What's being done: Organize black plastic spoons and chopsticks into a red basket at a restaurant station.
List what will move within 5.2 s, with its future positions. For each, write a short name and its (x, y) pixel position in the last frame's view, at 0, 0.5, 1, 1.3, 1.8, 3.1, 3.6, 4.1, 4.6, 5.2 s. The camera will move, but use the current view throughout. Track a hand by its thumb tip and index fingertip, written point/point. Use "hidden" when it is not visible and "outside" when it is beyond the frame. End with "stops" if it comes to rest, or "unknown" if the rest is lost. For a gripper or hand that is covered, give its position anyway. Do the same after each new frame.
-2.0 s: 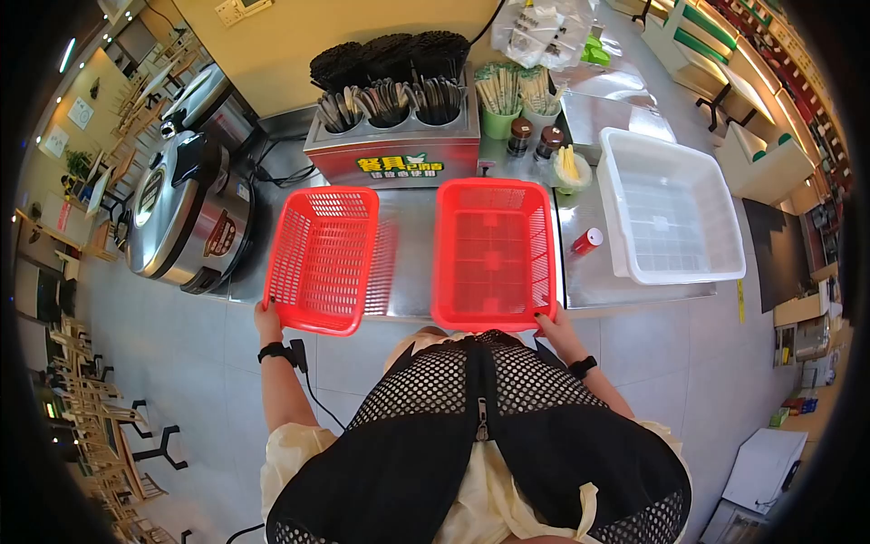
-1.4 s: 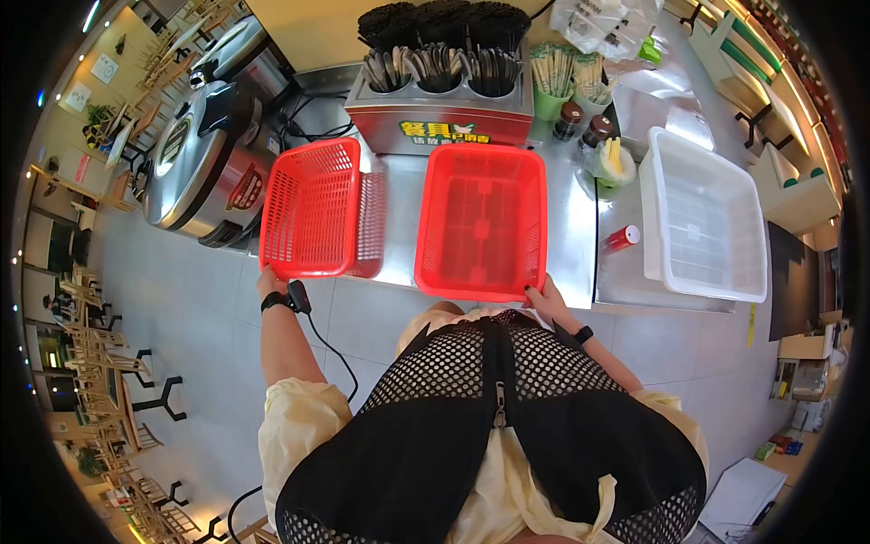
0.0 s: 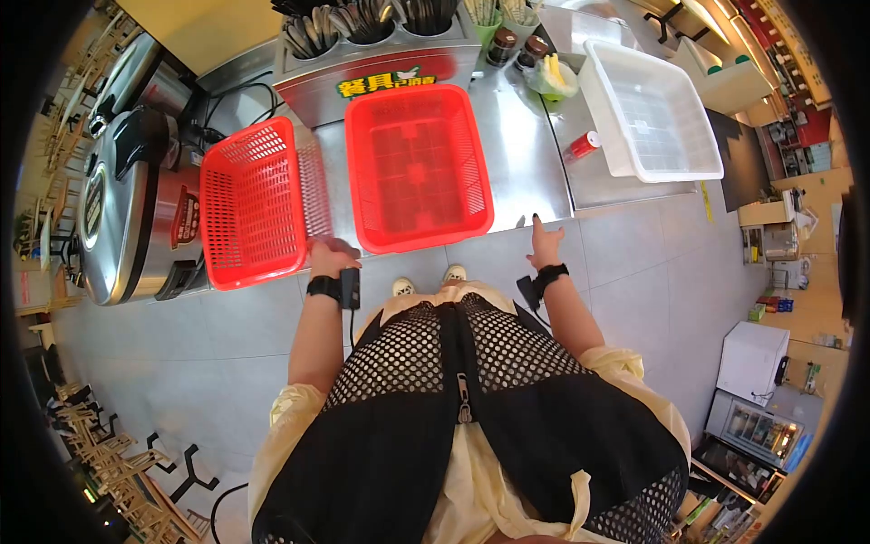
left hand: (349, 248)/(345, 252) (337, 237)/(327, 232) (323, 223)/(333, 240) (320, 217)/(335, 239) (326, 219)/(333, 237) (323, 209)/(330, 232) (323, 211)/(331, 233) (323, 210)/(330, 231) (323, 212)/(331, 233) (324, 219)/(327, 235)
right hand: (537, 213)/(552, 223) (551, 193)/(553, 220) (569, 188)/(551, 215) (567, 189)/(549, 215) (576, 195)/(555, 218) (564, 194)/(556, 223) (564, 195)/(554, 223) (569, 196)/(559, 223) stops

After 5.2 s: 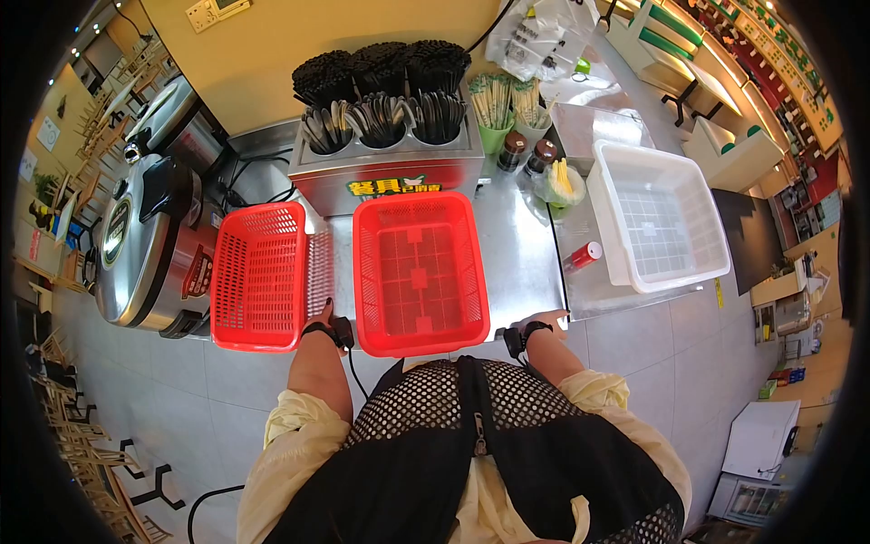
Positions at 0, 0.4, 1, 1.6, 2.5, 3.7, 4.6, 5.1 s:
bunch of black chopsticks: hidden hidden hidden hidden (446, 78) (462, 62) (482, 48) (520, 54)
left hand: (331, 303)/(332, 317) (339, 327)/(332, 304) (336, 320)/(328, 304) (339, 313)/(326, 315) (339, 311)/(327, 317) (329, 299)/(331, 317) (333, 334)/(331, 299) (336, 329)/(331, 298)
right hand: (566, 308)/(557, 335) (564, 290)/(580, 302) (464, 97)/(471, 86) (443, 88)/(455, 83) (438, 80)/(453, 79) (453, 53)/(463, 55) (478, 35)/(485, 39) (537, 26)/(538, 29)

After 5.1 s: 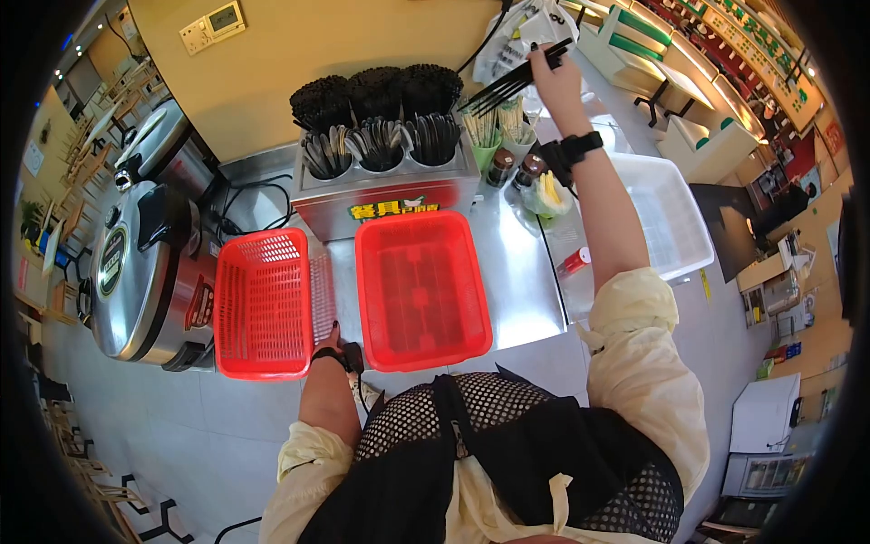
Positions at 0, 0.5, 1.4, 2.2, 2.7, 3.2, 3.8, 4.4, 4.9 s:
bunch of black chopsticks: (517, 79) (439, 240) (445, 245) (459, 234) (451, 231) (459, 240) (445, 302) (444, 300) (444, 294)
left hand: (342, 352)/(334, 322) (345, 347)/(337, 324) (349, 352)/(340, 323) (355, 333)/(358, 338) (352, 335)/(362, 343) (331, 352)/(330, 351) (339, 342)/(326, 329) (334, 334)/(336, 337) (335, 352)/(329, 331)
right hand: (532, 53)/(532, 55) (438, 220)/(443, 215) (436, 237)/(443, 232) (455, 219)/(461, 223) (447, 213)/(454, 216) (453, 224)/(459, 228) (435, 269)/(444, 269) (438, 274)/(448, 251) (471, 280)/(477, 241)

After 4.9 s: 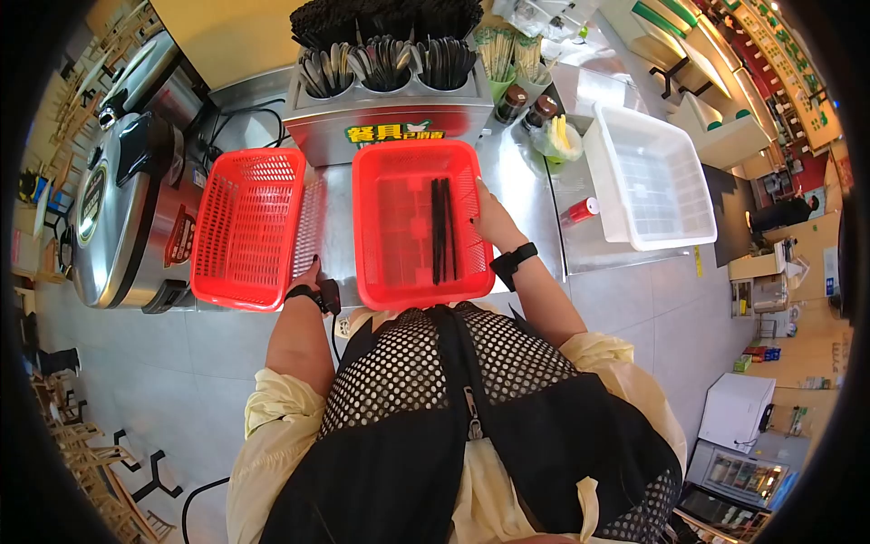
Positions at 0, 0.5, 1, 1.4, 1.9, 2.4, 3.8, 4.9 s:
bunch of black chopsticks: hidden hidden (470, 27) (481, 20) (489, 15) (488, 16) (465, 184) (460, 184)
left hand: (321, 288)/(316, 266) (329, 277)/(315, 265) (328, 290)/(319, 262) (330, 270)/(319, 273) (325, 262)/(319, 278) stops
right hand: (473, 217)/(482, 177) (467, 36)/(484, 33) (460, 25)/(476, 37) (470, 17)/(481, 27) (490, 3)/(496, 16) (488, 4)/(496, 17) (466, 162)/(474, 167) (457, 168)/(463, 170)

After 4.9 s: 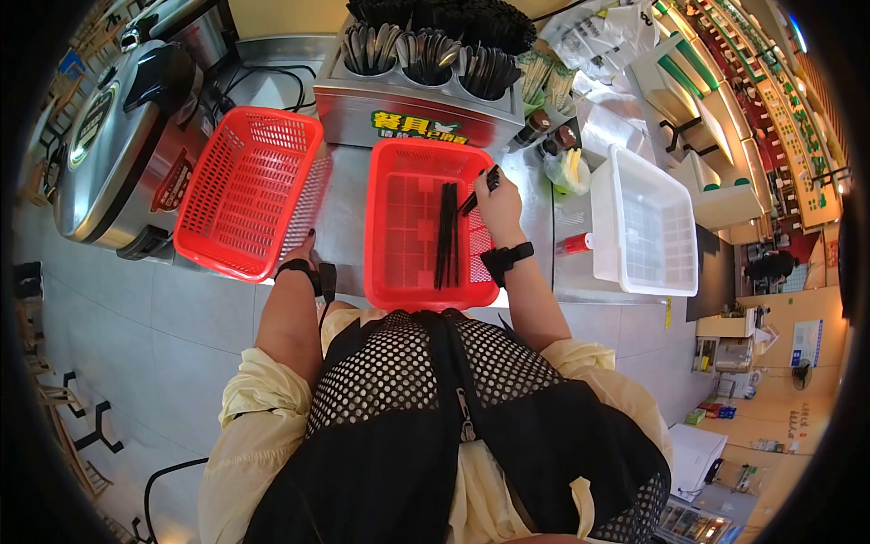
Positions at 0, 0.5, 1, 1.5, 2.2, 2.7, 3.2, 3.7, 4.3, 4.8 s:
bunch of black chopsticks: (447, 235) (447, 235) (447, 235) (447, 235) (438, 234) (433, 233) (407, 228) (399, 224) stops
bunch of black chopsticks: (480, 192) (486, 196) (451, 231) (450, 235) (447, 235) (437, 234) (410, 229) (401, 226) stops
left hand: (315, 236)/(306, 244) (323, 241)/(308, 253) (320, 236)/(310, 247) (316, 247)/(297, 243) (310, 268)/(315, 233) (366, 219)/(371, 214) (388, 230)/(394, 189) (389, 220)/(395, 180) (392, 222)/(392, 169) (405, 219)/(419, 195)
right hand: (481, 175)/(485, 179) (493, 173)/(497, 178) (450, 200)/(458, 199) (444, 207)/(464, 193) (419, 216)/(456, 187) (412, 220)/(450, 188) (394, 215)/(408, 183) (389, 215)/(410, 192) (401, 215)/(411, 195) (442, 220)/(456, 193)

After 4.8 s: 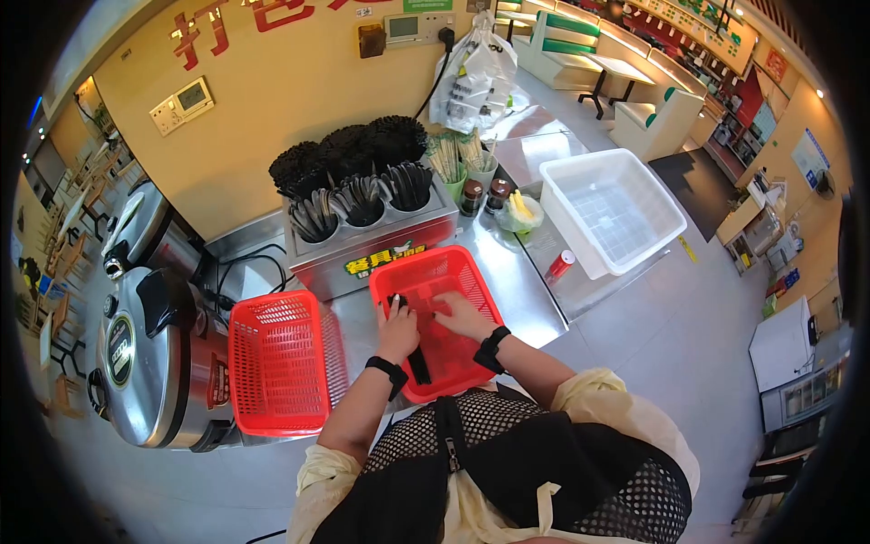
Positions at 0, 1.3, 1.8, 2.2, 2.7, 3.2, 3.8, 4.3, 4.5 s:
bunch of black chopsticks: hidden hidden (420, 146) (425, 141) (441, 144) (441, 151) (447, 161) (467, 146) (482, 166)
left hand: (412, 332)/(412, 308) (405, 331)/(385, 296) stops
right hand: (438, 318)/(437, 292) (439, 192)/(451, 193) (411, 154)/(422, 150) (418, 140)/(426, 141) (445, 127)/(448, 134) (441, 142)/(444, 149) (442, 156)/(448, 160) (481, 136)/(478, 144) (505, 153)/(497, 163)

